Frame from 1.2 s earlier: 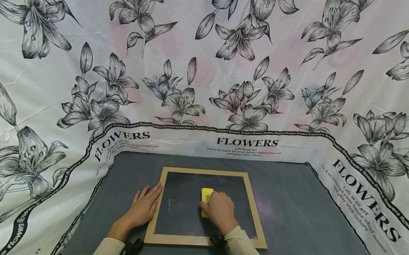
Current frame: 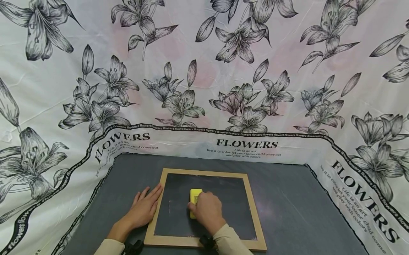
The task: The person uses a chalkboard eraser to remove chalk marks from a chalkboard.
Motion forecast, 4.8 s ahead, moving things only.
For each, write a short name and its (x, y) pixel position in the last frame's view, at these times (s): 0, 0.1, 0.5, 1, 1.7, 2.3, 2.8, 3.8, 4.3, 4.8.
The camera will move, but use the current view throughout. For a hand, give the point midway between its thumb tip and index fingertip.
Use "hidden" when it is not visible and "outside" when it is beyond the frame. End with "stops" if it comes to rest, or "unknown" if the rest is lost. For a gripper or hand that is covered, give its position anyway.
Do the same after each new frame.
yellow chalkboard eraser: (196, 203) (196, 203) (191, 203) (185, 203) (177, 200) (175, 203) (173, 208) (173, 226) (190, 199) (242, 171)
right hand: (198, 202) (197, 202) (193, 203) (187, 203) (180, 201) (178, 202) (175, 206) (175, 226) (193, 198) (244, 166)

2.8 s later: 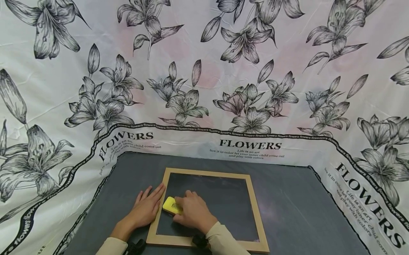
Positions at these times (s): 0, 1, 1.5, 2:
yellow chalkboard eraser: (175, 208) (175, 226) (192, 199) (245, 172)
right hand: (178, 206) (178, 225) (196, 198) (248, 167)

